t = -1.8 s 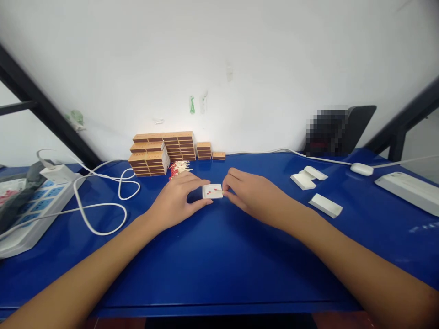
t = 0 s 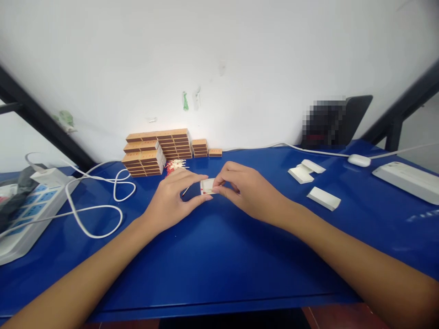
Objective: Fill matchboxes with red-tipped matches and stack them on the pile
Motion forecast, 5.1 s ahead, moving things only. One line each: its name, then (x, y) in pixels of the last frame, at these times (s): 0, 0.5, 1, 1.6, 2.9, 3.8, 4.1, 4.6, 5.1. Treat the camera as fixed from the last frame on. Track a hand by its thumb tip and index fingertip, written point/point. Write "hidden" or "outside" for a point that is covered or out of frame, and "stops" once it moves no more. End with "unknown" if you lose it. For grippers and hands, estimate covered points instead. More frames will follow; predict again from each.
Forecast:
white matchbox tray: (209, 186) (210, 187) (208, 183) (206, 180) (178, 159) (193, 175) (187, 169) (174, 157) (174, 156)
red-tipped matches: hidden hidden hidden hidden (190, 196) (194, 176) hidden hidden hidden
left hand: (212, 198)/(211, 181) (213, 198)/(211, 182) (211, 195)/(208, 179) (209, 192)/(206, 175) (178, 165)/(174, 158) (193, 183)/(191, 168) (187, 177)/(184, 164) (175, 164)/(171, 154) (175, 163)/(170, 154)
right hand: (218, 188)/(216, 191) (219, 190)/(217, 192) (217, 186)/(218, 193) (217, 187)/(215, 190) (195, 193)/(198, 195) (198, 171)/(199, 173) (193, 169)/(195, 173) (185, 188)/(187, 192) (176, 198)/(179, 199)

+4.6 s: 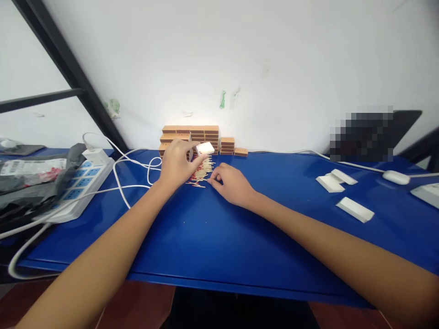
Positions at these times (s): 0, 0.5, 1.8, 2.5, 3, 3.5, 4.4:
white matchbox tray: (205, 149) (205, 148) (204, 150) (208, 151) (215, 159) stops
red-tipped matches: hidden hidden hidden (215, 194) (227, 193) (226, 189) (226, 187)
left hand: (206, 156)/(202, 146) (206, 155)/(201, 146) (204, 157)/(202, 145) (208, 158)/(205, 146) (214, 167)/(211, 155) stops
right hand: (210, 179)/(213, 184) (203, 188)/(205, 189) (204, 182)/(204, 183) (218, 190)/(219, 194) (234, 181)/(224, 179) (227, 186)/(228, 189) (231, 187)/(232, 188)

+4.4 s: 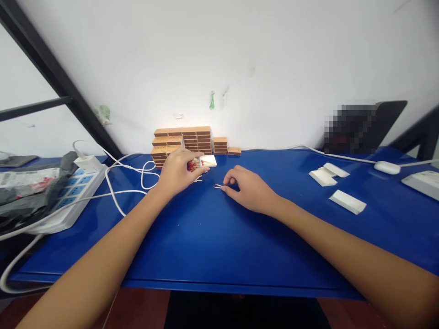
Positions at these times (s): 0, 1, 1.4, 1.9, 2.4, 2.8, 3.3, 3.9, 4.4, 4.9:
white matchbox tray: (208, 161) (204, 155) (199, 152) (207, 161) (211, 167) (210, 166) (209, 164) (200, 154) (197, 151) (203, 162)
red-tipped matches: hidden hidden (196, 181) (212, 158) (212, 168) (211, 168) (212, 166) hidden hidden hidden
red-tipped match: hidden hidden hidden hidden hidden hidden hidden hidden (196, 185) (205, 163)
left hand: (207, 168)/(205, 156) (204, 163)/(200, 152) (198, 159)/(195, 149) (206, 168)/(203, 156) (211, 175)/(209, 162) (212, 173)/(207, 160) (210, 170)/(206, 159) (202, 160)/(197, 151) (197, 158)/(192, 148) (204, 167)/(200, 158)
right hand: (225, 187)/(226, 187) (216, 176)/(216, 178) (197, 182)/(200, 184) (218, 159)/(221, 161) (218, 167)/(217, 169) (218, 165)/(219, 167) (222, 163)/(223, 164) (208, 164)/(205, 166) (203, 182)/(203, 185) (213, 162)/(216, 166)

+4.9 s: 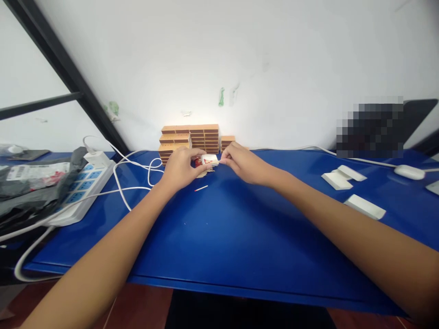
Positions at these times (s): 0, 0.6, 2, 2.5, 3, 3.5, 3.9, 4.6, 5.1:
red-tipped match: (201, 188) (201, 188) (210, 161) hidden hidden hidden hidden hidden hidden
right hand: (221, 160)/(223, 165) (209, 180)/(209, 180) (219, 161)/(220, 162) (215, 162)/(217, 165) (205, 180)/(203, 180) (207, 181)/(207, 183) (213, 170)/(213, 173) (204, 180)/(199, 180) (204, 182)/(203, 185)

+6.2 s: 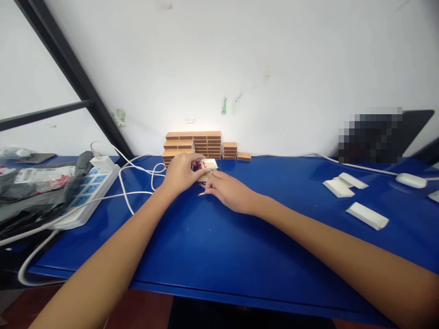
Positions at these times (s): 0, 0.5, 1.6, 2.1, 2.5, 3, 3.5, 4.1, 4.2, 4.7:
white matchbox tray: (209, 164) (220, 171) (210, 162) (210, 163) (211, 163) (211, 165) (216, 171) (209, 161) stops
red-tipped match: (203, 194) (219, 169) hidden hidden hidden hidden hidden hidden hidden hidden
red-tipped matches: hidden hidden (212, 188) (212, 190) (212, 187) (213, 186) (217, 169) hidden hidden hidden
left hand: (210, 169)/(206, 161) (219, 177)/(217, 165) (210, 167)/(206, 158) (211, 169)/(206, 159) (211, 170)/(206, 160) (212, 171)/(207, 161) (217, 177)/(214, 165) (210, 168)/(206, 158) stops
right hand: (207, 189)/(208, 193) (223, 164)/(223, 167) (218, 185)/(218, 187) (216, 189)/(219, 191) (219, 187)/(220, 188) (218, 186)/(216, 185) (224, 166)/(225, 168) (215, 183)/(216, 184) (212, 184)/(213, 186) (210, 184)/(210, 186)

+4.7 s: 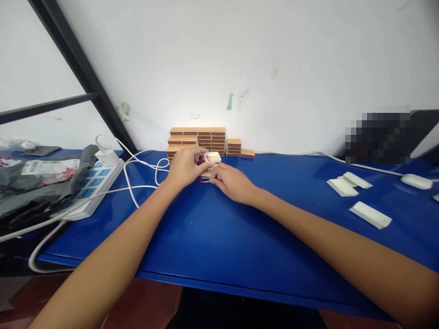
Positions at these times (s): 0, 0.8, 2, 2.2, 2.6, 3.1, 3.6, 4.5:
white matchbox tray: (213, 157) (215, 160) (218, 165) (222, 168) (212, 158) (217, 166) (213, 158) (211, 158)
red-tipped matches: (207, 180) (216, 161) hidden hidden hidden hidden hidden hidden
left hand: (211, 164)/(208, 155) (216, 167)/(212, 159) (218, 173)/(216, 161) (221, 175)/(219, 162) (214, 164)/(209, 155) (217, 173)/(214, 162) (215, 165)/(210, 156) (212, 164)/(208, 155)
right hand: (213, 180)/(213, 183) (222, 166)/(222, 168) (226, 162)/(226, 164) (226, 164)/(227, 165) (211, 180)/(210, 181) (224, 164)/(224, 167) (225, 162)/(224, 166) (217, 178)/(219, 182)

